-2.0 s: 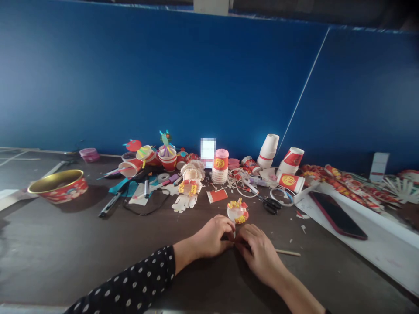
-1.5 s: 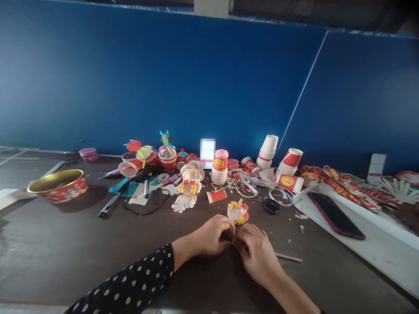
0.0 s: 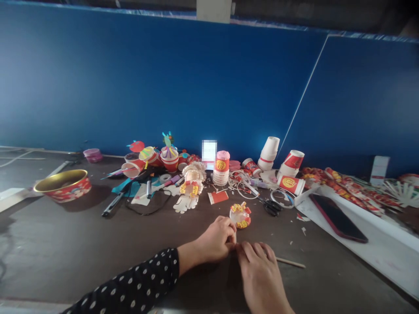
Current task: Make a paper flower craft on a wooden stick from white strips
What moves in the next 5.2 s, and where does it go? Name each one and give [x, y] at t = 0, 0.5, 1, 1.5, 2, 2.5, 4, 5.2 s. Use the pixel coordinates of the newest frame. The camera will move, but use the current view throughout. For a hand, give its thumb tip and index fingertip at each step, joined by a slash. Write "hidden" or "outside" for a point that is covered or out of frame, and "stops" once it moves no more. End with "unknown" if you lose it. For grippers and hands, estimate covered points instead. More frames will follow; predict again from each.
thin wooden stick: [284, 261] [283, 258] [281, 254] [282, 252] [281, 250] [283, 250] [282, 237] [284, 233]
left hand: [234, 246]/[234, 249] [234, 244]/[233, 246] [223, 242]/[234, 234] [237, 241]/[239, 242] [233, 238]/[235, 244] [226, 239]/[235, 232] [237, 227]/[233, 234] [236, 221]/[232, 228]
right hand: [246, 257]/[234, 250] [245, 255]/[234, 250] [244, 249]/[233, 241] [246, 247]/[236, 241] [253, 261]/[236, 243] [251, 254]/[235, 239] [252, 242]/[238, 230] [250, 225]/[247, 226]

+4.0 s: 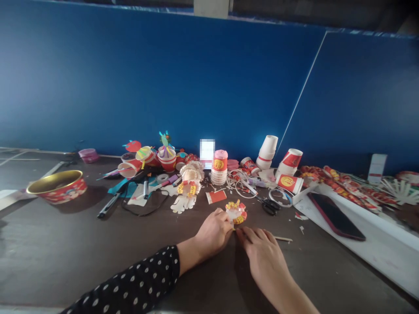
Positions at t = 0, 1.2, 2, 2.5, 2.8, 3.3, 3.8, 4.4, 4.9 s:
thin wooden stick: [280, 238] [281, 234] [283, 235] [285, 237] [253, 229] [269, 218] stops
left hand: [234, 227]/[231, 235] [233, 221]/[229, 228] [232, 222]/[227, 227] [233, 223]/[232, 226] [232, 223]/[230, 229] [233, 224]/[235, 228] [231, 220]/[230, 227] [230, 221]/[230, 228] [214, 228]/[227, 227]
right hand: [249, 242]/[236, 231] [248, 225]/[245, 226] [251, 224]/[248, 228] [251, 224]/[249, 228] [263, 228]/[258, 233] [236, 220]/[230, 222] [235, 220]/[229, 226] [235, 221]/[229, 225] [243, 218]/[235, 212]

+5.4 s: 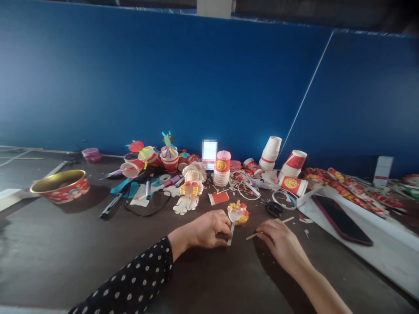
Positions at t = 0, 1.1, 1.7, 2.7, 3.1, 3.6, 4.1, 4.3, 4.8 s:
thin wooden stick: [270, 228] [289, 249] [294, 262] [286, 256] [283, 257] [290, 271] [289, 273] [292, 278] [290, 275]
left hand: [232, 245]/[230, 246] [239, 252]/[231, 241] [241, 253]/[233, 248] [231, 245]/[234, 250] [232, 248]/[232, 250] [237, 250]/[230, 252] [240, 250]/[231, 250] [238, 249]/[231, 251] [238, 245]/[231, 247]
right hand: [259, 231]/[257, 235] [247, 240]/[246, 247] [245, 244]/[246, 254] [243, 247]/[242, 254] [244, 248]/[240, 252] [247, 246]/[240, 250] [245, 246]/[240, 252] [246, 253]/[240, 258] [243, 248]/[240, 259]

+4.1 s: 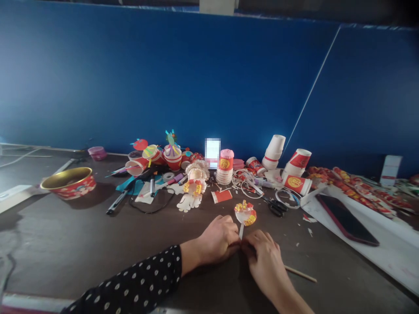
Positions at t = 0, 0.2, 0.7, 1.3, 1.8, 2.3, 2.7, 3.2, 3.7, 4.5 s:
red, yellow and white paper flower: [245, 213] [246, 214] [246, 214] [245, 214] [246, 214] [246, 214] [242, 204] [238, 195] stops
thin wooden stick: [293, 271] [296, 276] [294, 272] [294, 271] [292, 265] [293, 262] [285, 235] [281, 220] [280, 220] [276, 216]
left hand: [243, 248]/[235, 248] [242, 246]/[235, 248] [241, 242]/[235, 245] [241, 243]/[238, 246] [242, 240]/[239, 245] [241, 240]/[235, 243] [239, 226]/[235, 228] [237, 215]/[235, 218] [237, 215]/[235, 218] [236, 211]/[235, 215]
right hand: [248, 244]/[243, 250] [249, 250]/[244, 256] [247, 245]/[244, 257] [250, 250]/[243, 255] [252, 253]/[242, 251] [252, 246]/[245, 252] [246, 227]/[243, 233] [245, 216]/[237, 217] [247, 221]/[244, 226] [246, 215]/[241, 217]

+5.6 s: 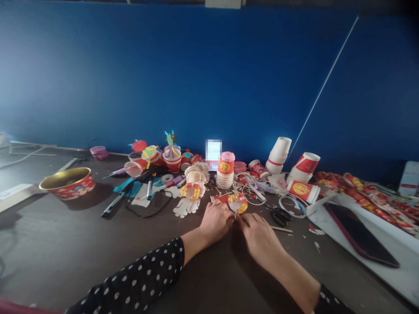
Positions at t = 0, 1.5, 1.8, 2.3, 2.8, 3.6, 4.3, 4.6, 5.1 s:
thin wooden stick: [278, 229] [281, 228] [282, 228] [285, 227] [274, 217] [259, 204] [277, 202] stops
left hand: [233, 217]/[232, 221] [234, 216]/[235, 216] [237, 214]/[234, 217] [236, 211]/[234, 215] [236, 212]/[234, 215] [236, 212]/[234, 215] [235, 211]/[233, 213] [237, 211]/[235, 213] [233, 206]/[232, 198]
right hand: [245, 226]/[237, 221] [249, 224]/[245, 222] [249, 223]/[245, 220] [251, 216]/[246, 218] unknown

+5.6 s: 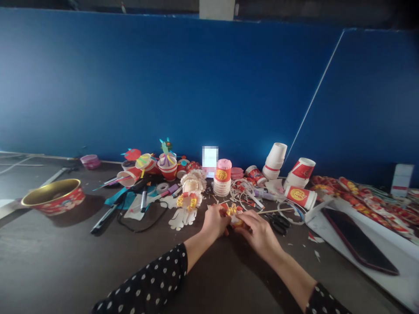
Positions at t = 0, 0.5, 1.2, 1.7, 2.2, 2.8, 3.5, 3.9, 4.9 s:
red, yellow and white paper flower: [234, 216] [236, 215] [238, 220] [238, 221] [240, 223] [239, 223] [239, 225] [240, 225] [237, 223]
left hand: [230, 219]/[230, 216] [235, 217]/[230, 211] [235, 213]/[237, 208] [236, 214]/[239, 211] [236, 217]/[239, 216] [236, 213]/[239, 208] [233, 217]/[237, 214] [235, 220]/[241, 216] [238, 215]/[240, 212]
right hand: [239, 224]/[235, 218] [240, 213]/[240, 204] [241, 216]/[237, 210] [239, 216]/[237, 214] [239, 212]/[236, 207] [238, 216]/[233, 209] [238, 216]/[235, 215] [238, 214]/[238, 213] [242, 209]/[236, 213]

